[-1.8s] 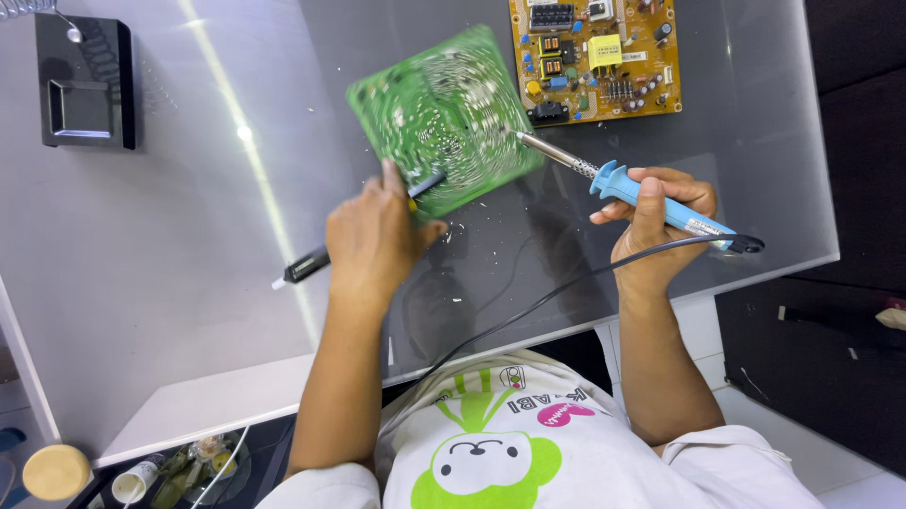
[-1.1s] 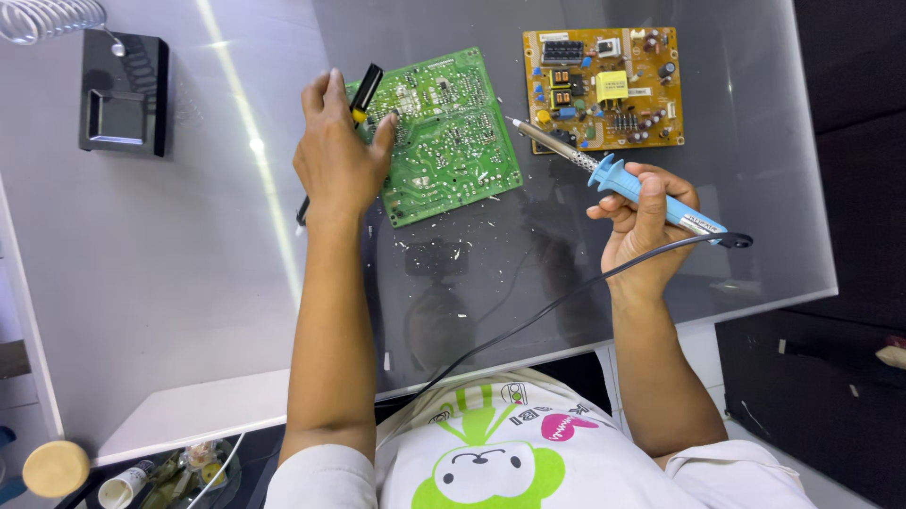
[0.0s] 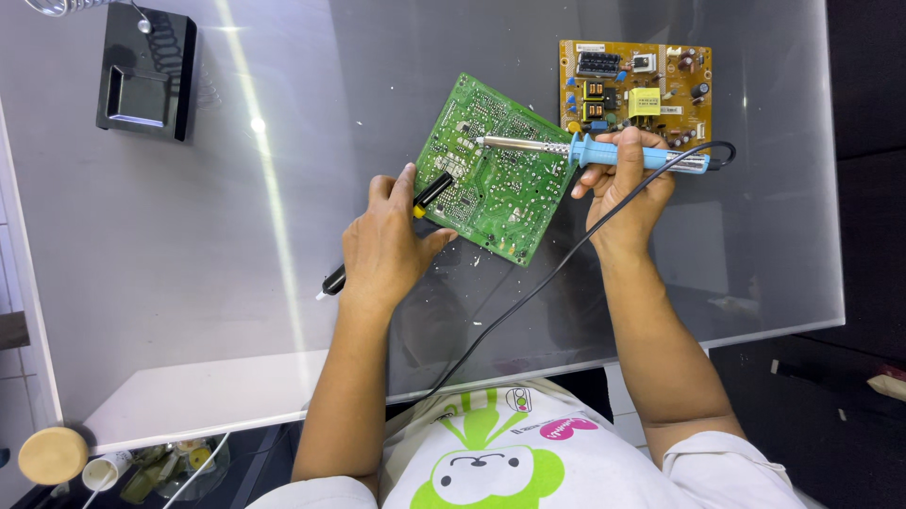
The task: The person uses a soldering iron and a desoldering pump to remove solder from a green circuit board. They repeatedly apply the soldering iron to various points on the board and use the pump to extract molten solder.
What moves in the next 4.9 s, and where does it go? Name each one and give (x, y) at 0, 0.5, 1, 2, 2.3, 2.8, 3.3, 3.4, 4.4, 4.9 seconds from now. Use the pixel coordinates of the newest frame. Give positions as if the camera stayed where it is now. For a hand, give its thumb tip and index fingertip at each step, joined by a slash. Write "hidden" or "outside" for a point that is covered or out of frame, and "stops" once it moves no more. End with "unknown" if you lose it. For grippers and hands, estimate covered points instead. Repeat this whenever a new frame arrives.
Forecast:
black and yellow desoldering pump: (385, 236) (387, 236) (387, 236) (388, 236) (388, 236) (387, 236) (386, 236) (387, 235) (374, 227) (365, 112)
left hand: (449, 241)/(409, 171) (448, 240)/(409, 170) (449, 242)/(409, 171) (448, 240)/(409, 171) (449, 241)/(409, 171) (449, 241)/(409, 171) (450, 241)/(410, 170) (449, 239)/(410, 170) (443, 234)/(405, 165) (390, 91)/(323, 43)
right hand: (635, 131)/(622, 141) (625, 129)/(622, 136) (640, 138)/(631, 146) (638, 143)/(629, 149) (636, 139)/(628, 147) (639, 140)/(629, 148) (623, 130)/(622, 143) (624, 127)/(622, 141) (608, 131)/(615, 134) (601, 154)/(606, 151)

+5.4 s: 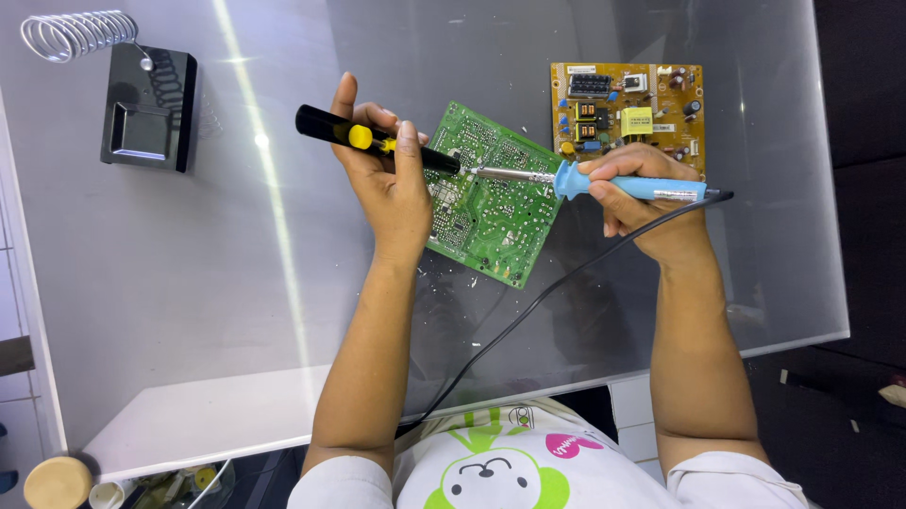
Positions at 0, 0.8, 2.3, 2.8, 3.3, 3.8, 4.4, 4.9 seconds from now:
blue-handled soldering iron: (585, 181) (619, 208) (583, 211) (570, 226) (545, 252) (572, 233) (570, 231) (558, 236)
black and yellow desoldering pump: (382, 144) (334, 199) (357, 247) (365, 251) stops
left hand: (404, 126)/(347, 86) (206, 237)/(335, 217) (420, 239)/(387, 202) (420, 243)/(394, 211) stops
right hand: (593, 183)/(597, 180) (652, 206)/(646, 206) (605, 204)/(604, 203) (589, 226)/(590, 229) (545, 267)/(554, 267) (596, 234)/(594, 232) (595, 232)/(590, 231) (578, 241)/(575, 239)

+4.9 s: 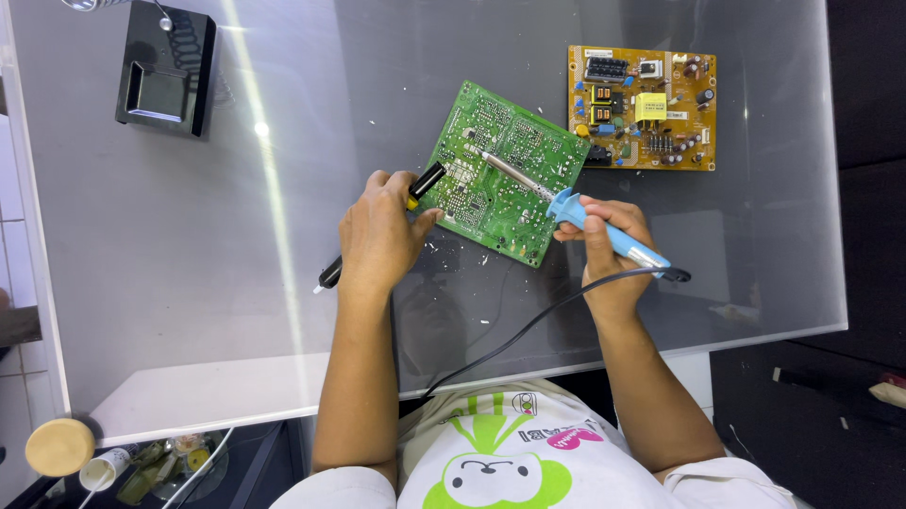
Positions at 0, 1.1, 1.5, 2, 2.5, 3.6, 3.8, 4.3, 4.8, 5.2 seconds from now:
black and yellow desoldering pump: (381, 226) (370, 207) (364, 159) (364, 162) (412, 124) (303, 180) (314, 177) (362, 175) (365, 175) (397, 134)
left hand: (435, 219)/(414, 185) (427, 201)/(395, 159) (398, 150)/(334, 94) (395, 150)/(321, 112) (439, 113)/(379, 69) (256, 162)/(271, 143) (260, 163)/(289, 149) (338, 168)/(366, 157) (365, 160)/(371, 153) (417, 117)/(403, 109)
right hand: (593, 216)/(590, 214) (574, 225)/(578, 222) (581, 227)/(582, 219) (579, 227)/(578, 220) (591, 225)/(591, 219) (603, 216)/(600, 214) (605, 214)/(601, 213) (597, 215)/(594, 212) (588, 220)/(587, 218) (598, 215)/(594, 214)

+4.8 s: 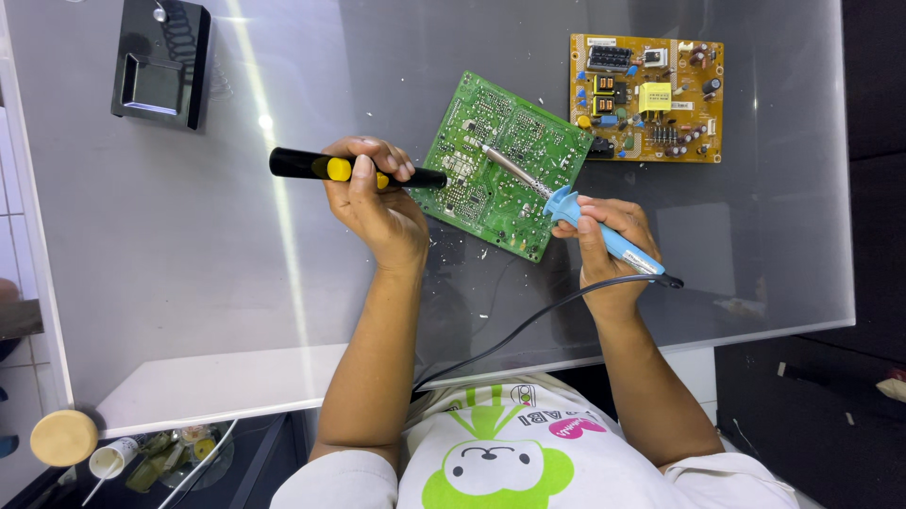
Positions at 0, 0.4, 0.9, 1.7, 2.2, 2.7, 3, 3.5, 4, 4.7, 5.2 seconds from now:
blue-handled soldering iron: (572, 209) (579, 207) (610, 204) (585, 200) (587, 197) (587, 201) (584, 202) (585, 200) (586, 200) (590, 196) (607, 197)
black and yellow desoldering pump: (361, 171) (392, 129) (448, 111) (348, 158) (353, 134) (380, 123) (388, 130) (391, 132) (390, 132) (395, 123) (414, 119)
left hand: (360, 156)/(367, 149) (412, 112)/(398, 103) (478, 106)/(462, 68) (284, 136)/(321, 105) (313, 110)/(327, 95) (383, 106)/(354, 88) (393, 115)/(346, 87) (399, 118)/(347, 89) (399, 119)/(348, 88) (406, 111)/(350, 78) (429, 107)/(376, 73)
right hand: (588, 216)/(587, 214) (599, 210)/(594, 209) (633, 206)/(626, 204) (606, 199)/(603, 198) (609, 196)/(604, 195) (605, 204)/(602, 201) (604, 206)/(601, 203) (605, 203)/(600, 200) (603, 203)/(600, 202) (602, 202)/(602, 197) (627, 198)/(621, 194)

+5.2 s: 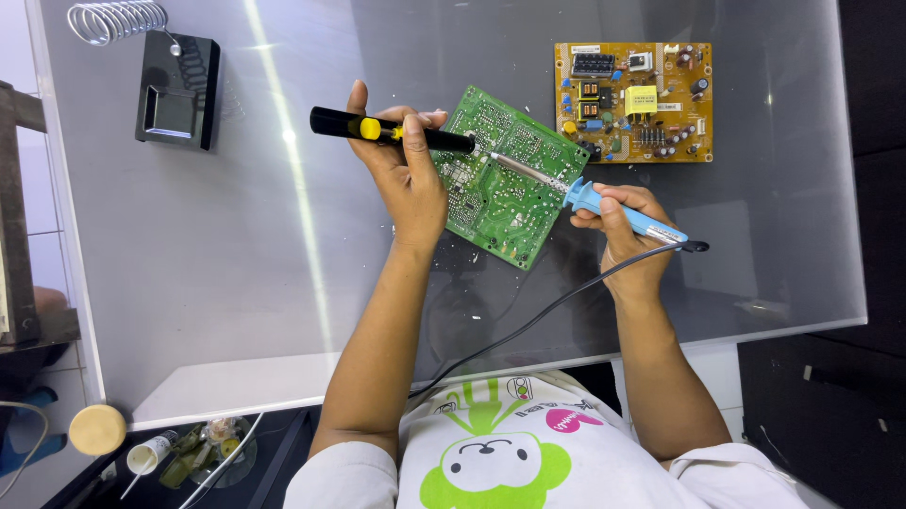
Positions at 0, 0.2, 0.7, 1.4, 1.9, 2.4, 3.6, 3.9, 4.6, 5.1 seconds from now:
green circuit board: (500, 175) (500, 175) (500, 175) (500, 175) (500, 175) (500, 175) (500, 175) (487, 186) (473, 164) (473, 164)
blue-handled soldering iron: (589, 199) (607, 200) (609, 197) (591, 165) (571, 162) (574, 187) (590, 183) (580, 175) (602, 173) (611, 186)
black and yellow desoldering pump: (395, 133) (407, 128) (385, 139) (341, 166) (360, 192) (353, 185) (354, 163) (386, 181) (347, 164) (386, 161)
left hand: (408, 121)/(359, 93) (423, 119)/(377, 86) (328, 147)/(394, 113) (293, 142)/(316, 131) (310, 166)/(346, 155) (371, 169)/(337, 148) (378, 147)/(339, 120) (388, 155)/(374, 137) (360, 143)/(323, 128) (403, 141)/(359, 114)
right hand: (608, 200)/(603, 197) (628, 200)/(623, 196) (634, 197)/(632, 193) (629, 167)/(620, 163) (615, 148)/(600, 151) (611, 165)/(596, 179) (639, 174)/(614, 178) (630, 169)/(607, 171) (657, 155)/(629, 163) (663, 164)/(637, 179)

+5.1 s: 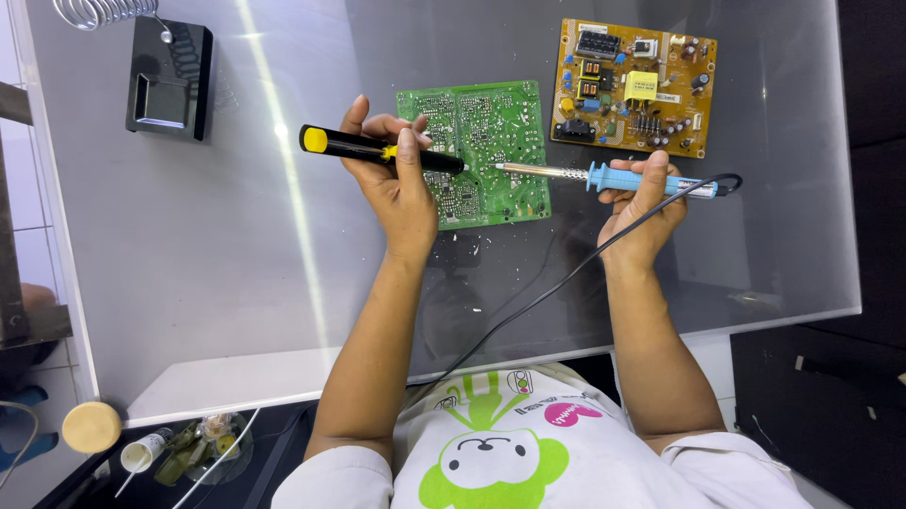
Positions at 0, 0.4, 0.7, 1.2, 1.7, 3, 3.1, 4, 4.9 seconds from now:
blue-handled soldering iron: (612, 178) (613, 176) (615, 175) (610, 173) (610, 178) (628, 187) (622, 185) (611, 185) (650, 186)
black and yellow desoldering pump: (385, 153) (385, 154) (388, 153) (405, 147) (414, 144) (350, 149) (349, 152) (399, 133) (446, 133)
left hand: (403, 132)/(358, 104) (402, 135)/(353, 104) (406, 134)/(355, 103) (422, 130)/(378, 98) (431, 127)/(390, 94) (309, 135)/(334, 95) (318, 139)/(334, 105) (418, 121)/(401, 102) (482, 133)/(463, 99)
right hand: (663, 156)/(637, 171) (666, 156)/(639, 171) (662, 151)/(641, 168) (649, 157)/(636, 167) (648, 163)/(637, 173) (689, 175)/(658, 183) (680, 172)/(651, 182) (651, 168)/(637, 181) (698, 191)/(680, 190)

